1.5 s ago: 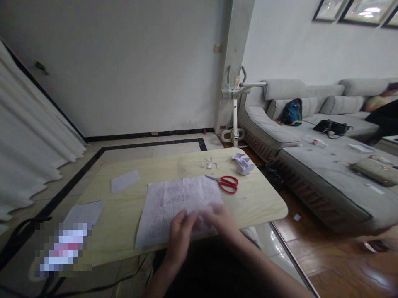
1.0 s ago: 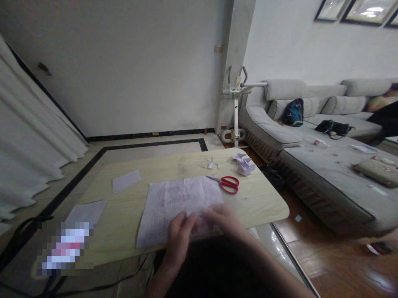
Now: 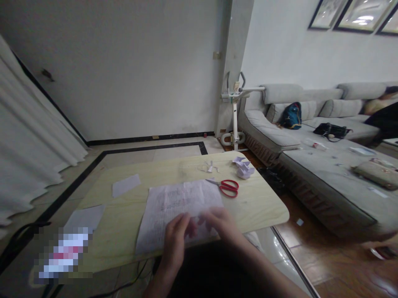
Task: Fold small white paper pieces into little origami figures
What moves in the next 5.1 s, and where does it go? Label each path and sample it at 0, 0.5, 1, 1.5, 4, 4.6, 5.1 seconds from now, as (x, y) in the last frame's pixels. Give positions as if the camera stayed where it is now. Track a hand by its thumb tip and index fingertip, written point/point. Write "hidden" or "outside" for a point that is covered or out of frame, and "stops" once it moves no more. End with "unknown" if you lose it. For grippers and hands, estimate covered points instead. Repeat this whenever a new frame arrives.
left hand: (190, 212)/(194, 227) (193, 213)/(193, 230) (199, 216)/(198, 216) (198, 216)/(198, 220) unknown
right hand: (202, 211)/(200, 223) (205, 210)/(203, 223) (201, 223)/(204, 221) (202, 225)/(204, 221) (205, 209)/(210, 211) (200, 218)/(207, 226) (203, 214)/(207, 218)

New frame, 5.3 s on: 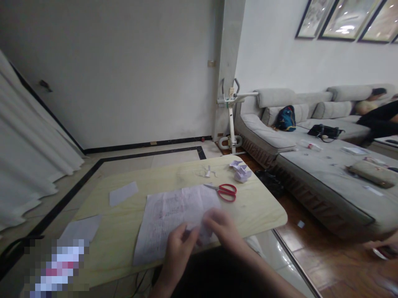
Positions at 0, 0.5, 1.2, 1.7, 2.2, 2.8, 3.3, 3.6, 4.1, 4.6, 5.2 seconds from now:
small white folded paper piece: (196, 229) (196, 226) (196, 223) (197, 221) (198, 221) (200, 224) (200, 223) (200, 224) (201, 228) (201, 223) (199, 225)
left hand: (199, 225)/(199, 234) (196, 223)/(195, 235) (196, 227)/(198, 224) (195, 227)/(198, 217) (198, 228)/(197, 215) (197, 232)/(196, 219) (197, 229)/(197, 219) (194, 227)/(198, 220) (192, 228)/(199, 222) (191, 230)/(200, 220) (195, 225)/(194, 225)
right hand: (202, 218)/(205, 222) (200, 233)/(198, 224) (198, 232)/(198, 221) (201, 229)/(196, 218) (204, 226)/(198, 220) (207, 229)/(206, 232) (206, 226)/(205, 228) (208, 227)/(203, 225) (209, 227)/(202, 225) (203, 223)/(204, 218) (204, 230)/(201, 225)

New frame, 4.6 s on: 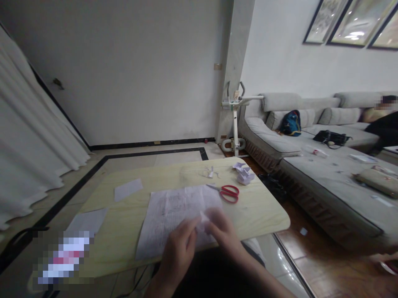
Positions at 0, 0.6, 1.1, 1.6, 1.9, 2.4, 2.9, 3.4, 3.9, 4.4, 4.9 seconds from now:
small white folded paper piece: (203, 222) (201, 224) (202, 226) (201, 225) (200, 226) (201, 226) (200, 227) (202, 226) (201, 226) (204, 230) (202, 228)
left hand: (193, 229)/(202, 219) (198, 224)/(196, 223) (197, 226)/(199, 223) (198, 227)/(202, 220) (198, 229)/(203, 224) (197, 229)/(202, 225) (198, 229)/(203, 225) (200, 230)/(203, 226) (198, 227)/(198, 229) (197, 225)/(199, 222) (200, 230)/(201, 222)
right hand: (205, 222)/(206, 218) (205, 229)/(203, 224) (204, 231)/(202, 222) (205, 232)/(202, 220) (206, 230)/(203, 220) (207, 231)/(203, 222) (206, 232)/(201, 224) (208, 232)/(204, 224) (205, 231)/(206, 230) (210, 231)/(203, 229) (205, 225)/(207, 219)

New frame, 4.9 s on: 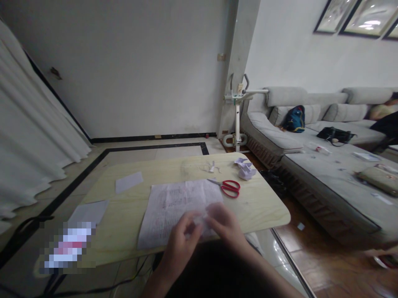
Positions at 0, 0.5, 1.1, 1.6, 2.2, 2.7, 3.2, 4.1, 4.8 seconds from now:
left hand: (200, 223)/(201, 216) (199, 224)/(201, 219) (199, 224)/(201, 220) (198, 221)/(201, 217) (197, 220)/(198, 225) (197, 221)/(198, 219) (198, 223)/(199, 225) (199, 220)/(201, 227) (202, 223)/(200, 232)
right hand: (205, 218)/(207, 213) (204, 218)/(211, 221) (204, 218)/(209, 220) (204, 220)/(206, 219) (205, 225)/(203, 222) (206, 225)/(204, 226) (204, 224)/(203, 223) (204, 222)/(206, 226) (204, 217)/(205, 220)

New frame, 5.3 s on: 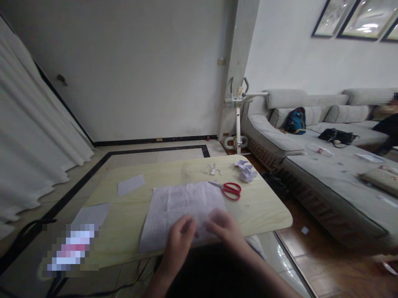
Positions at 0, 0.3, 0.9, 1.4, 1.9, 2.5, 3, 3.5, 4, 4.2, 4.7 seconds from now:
left hand: (198, 219)/(198, 230) (201, 222)/(200, 234) (198, 225)/(193, 242) (199, 224)/(199, 236) (206, 228)/(206, 235) (203, 227)/(203, 235) (202, 224)/(201, 237) (203, 224)/(201, 237) (202, 223)/(201, 234) (202, 223)/(200, 225) (205, 230)/(206, 231)
right hand: (205, 220)/(210, 224) (205, 222)/(210, 227) (202, 229)/(212, 234) (206, 223)/(208, 226) (207, 222)/(209, 225) (208, 222)/(210, 228) (210, 219)/(211, 225) (208, 220)/(211, 227) (209, 223)/(210, 227) (210, 223)/(210, 230) (206, 222)/(207, 229)

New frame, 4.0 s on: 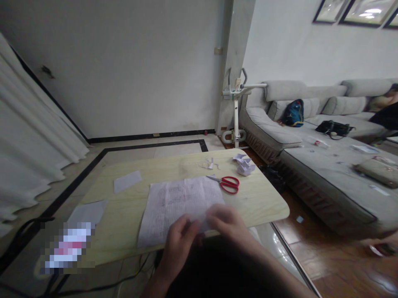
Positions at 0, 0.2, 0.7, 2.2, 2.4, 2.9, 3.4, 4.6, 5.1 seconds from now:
left hand: (200, 218)/(199, 228) (200, 218)/(198, 219) (203, 224)/(204, 225) (199, 223)/(199, 231) (197, 220)/(196, 230) (193, 219)/(200, 221) (199, 226)/(202, 213) (199, 220)/(204, 217) (198, 218)/(201, 221)

